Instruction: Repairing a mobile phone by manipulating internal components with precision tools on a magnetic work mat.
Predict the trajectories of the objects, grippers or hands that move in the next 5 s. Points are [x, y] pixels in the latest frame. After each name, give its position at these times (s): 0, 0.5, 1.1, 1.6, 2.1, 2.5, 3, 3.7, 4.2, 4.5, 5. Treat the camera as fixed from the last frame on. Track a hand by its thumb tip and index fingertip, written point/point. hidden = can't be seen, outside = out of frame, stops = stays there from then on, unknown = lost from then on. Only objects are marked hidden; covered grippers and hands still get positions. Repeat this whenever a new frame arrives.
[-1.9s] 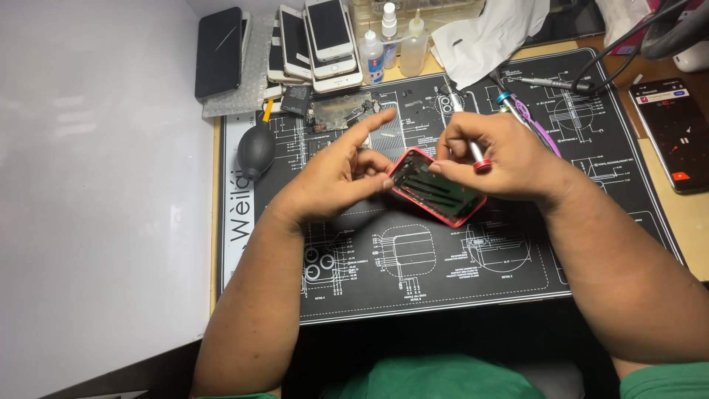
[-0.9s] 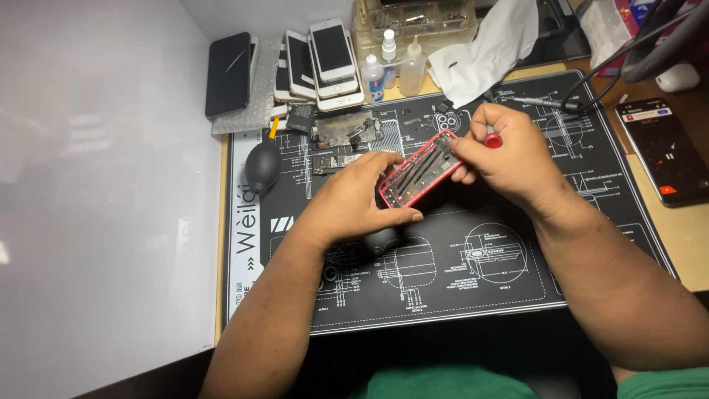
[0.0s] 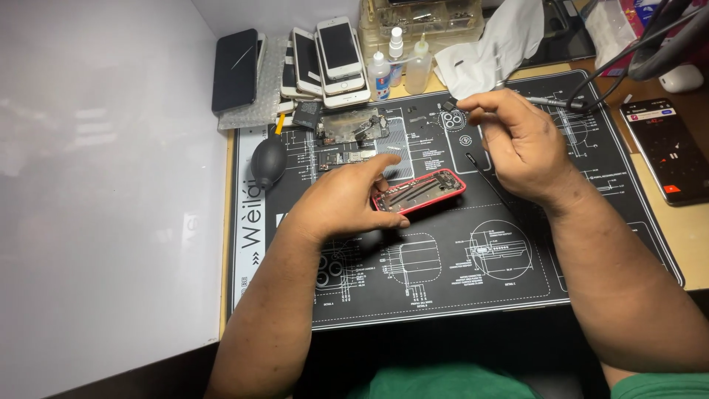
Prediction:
red phone housing: [419, 193] [430, 198] [432, 199] [433, 198] [433, 198] [431, 197] [433, 198] [433, 198] [433, 197] [431, 198] [430, 216]
silver screwdriver with red cap: [498, 94] [487, 160] [466, 216] [466, 214] [467, 213] [462, 211] [455, 207] [459, 206] [462, 210] [463, 211] [466, 168]
left hand: [401, 224]/[397, 160] [424, 248]/[410, 179] [425, 241]/[410, 186] [428, 239]/[410, 185] [427, 240]/[411, 187] [424, 238]/[412, 186] [426, 239]/[412, 188] [426, 237]/[412, 185] [424, 237]/[412, 187] [425, 238]/[411, 189] [415, 262]/[408, 202]
right hand: [486, 111]/[465, 104] [484, 169]/[489, 161] [455, 210]/[459, 208] [457, 207]/[460, 206] [457, 207]/[461, 204] [453, 200]/[460, 205] [444, 204]/[465, 216] [456, 199]/[470, 216] [453, 201]/[469, 213] [454, 209]/[469, 210] [462, 170]/[448, 156]

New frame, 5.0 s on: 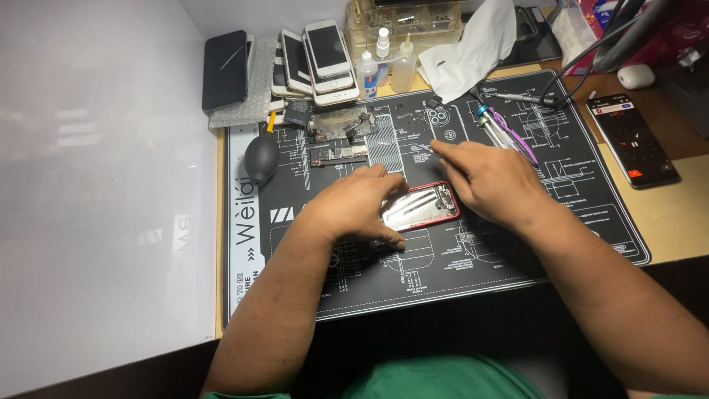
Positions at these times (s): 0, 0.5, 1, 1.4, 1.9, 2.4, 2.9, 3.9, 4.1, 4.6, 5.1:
silver screwdriver with red cap: [452, 158] [433, 155] [441, 158] [476, 176] [458, 223] [452, 219] [449, 219] [448, 220] [439, 216] stops
left hand: [408, 249]/[398, 194] [381, 158]/[393, 145] [387, 163]/[404, 148] [396, 169]/[397, 149] [418, 237]/[398, 193] [424, 239]/[398, 205] [427, 237]/[397, 204] stops
right hand: [448, 160]/[434, 148] [436, 161]/[426, 151] [445, 168]/[435, 157] [477, 185]/[465, 167] [448, 219]/[450, 215] [447, 213]/[443, 214] [443, 216]/[440, 214] [446, 217]/[443, 216] [437, 219]/[434, 218] [438, 219]/[451, 221] [437, 215]/[454, 228]

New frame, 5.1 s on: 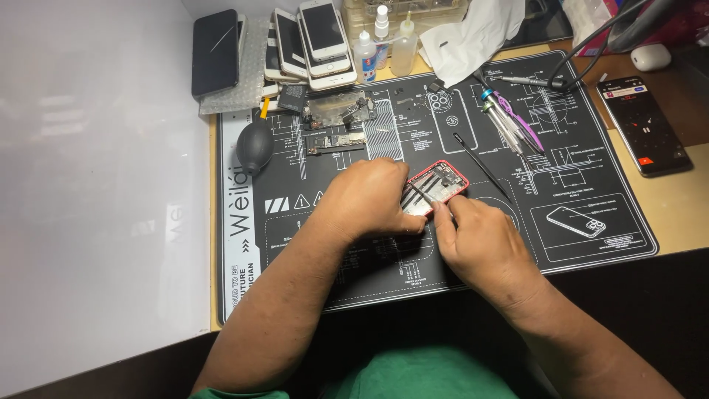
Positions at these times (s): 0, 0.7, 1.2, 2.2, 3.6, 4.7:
silver screwdriver with red cap: [436, 207] [442, 208] [447, 211] [445, 148] [492, 138] [492, 145]
left hand: [427, 229]/[392, 194] [427, 229]/[392, 193] [426, 228]/[396, 191] [390, 146]/[409, 139] [372, 117]/[348, 144] [370, 117]/[354, 117]
right hand: [435, 207]/[452, 221] [438, 210]/[450, 210] [444, 211]/[452, 212] [443, 150]/[449, 151] [495, 150]/[501, 153] [422, 378]/[413, 383]

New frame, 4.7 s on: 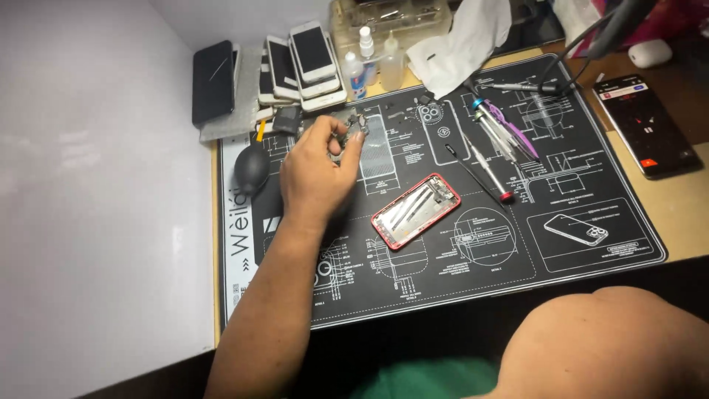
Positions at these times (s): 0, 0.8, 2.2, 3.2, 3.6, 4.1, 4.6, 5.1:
black tweezers: [474, 178] [474, 178] [417, 156] [416, 154] [415, 156] stops
left hand: [358, 138]/[343, 138] [402, 276]/[377, 215] [380, 232]/[372, 197] stops
right hand: outside [473, 183]/[489, 188] [419, 173]/[411, 165] [418, 174]/[412, 167] stops

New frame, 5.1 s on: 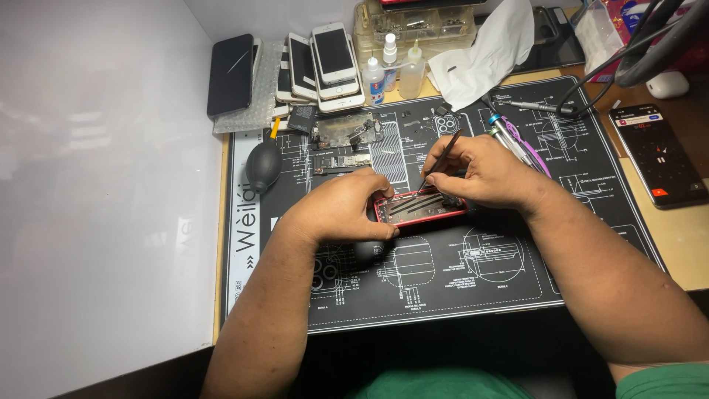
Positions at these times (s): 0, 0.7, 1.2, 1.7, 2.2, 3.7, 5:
red phone housing: [420, 206] [419, 207] [420, 213] [420, 213] [421, 212] [440, 214] [433, 211]
black tweezers: [440, 160] [445, 155] [462, 122] [451, 130] [459, 127] [501, 197] [466, 212]
left hand: [394, 235]/[386, 197] [391, 237]/[386, 199] [393, 245]/[388, 198] [397, 246]/[389, 196] [398, 246]/[388, 199] [394, 208]/[403, 202] [390, 215]/[401, 201]
right hand: [432, 182]/[426, 173] [434, 176]/[428, 168] [446, 136]/[447, 125] [434, 142]/[432, 133] [440, 141]/[438, 130] [505, 216]/[501, 197] [451, 203]/[452, 197]

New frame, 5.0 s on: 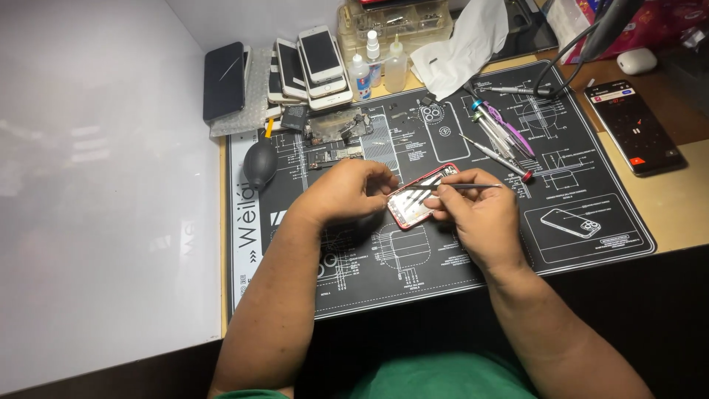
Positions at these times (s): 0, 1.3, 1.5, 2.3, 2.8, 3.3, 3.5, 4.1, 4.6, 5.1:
silver screwdriver with red cap: [500, 160] [500, 160] [500, 160] [497, 156] [491, 204] [443, 219] stops
black tweezers: [452, 186] [460, 186] [516, 171] [503, 177] stops
left hand: [383, 202]/[394, 189] [388, 193]/[394, 191] [389, 192]/[394, 191] [408, 220]/[398, 197] [391, 194]/[392, 193] [396, 197]/[397, 193] [396, 195]/[401, 190] [398, 193]/[408, 186] stops
right hand: [441, 186]/[442, 181] [448, 187]/[442, 181] [491, 167]/[489, 160] [503, 171]/[500, 157] [475, 205]/[482, 196] [443, 231]/[437, 217] stops

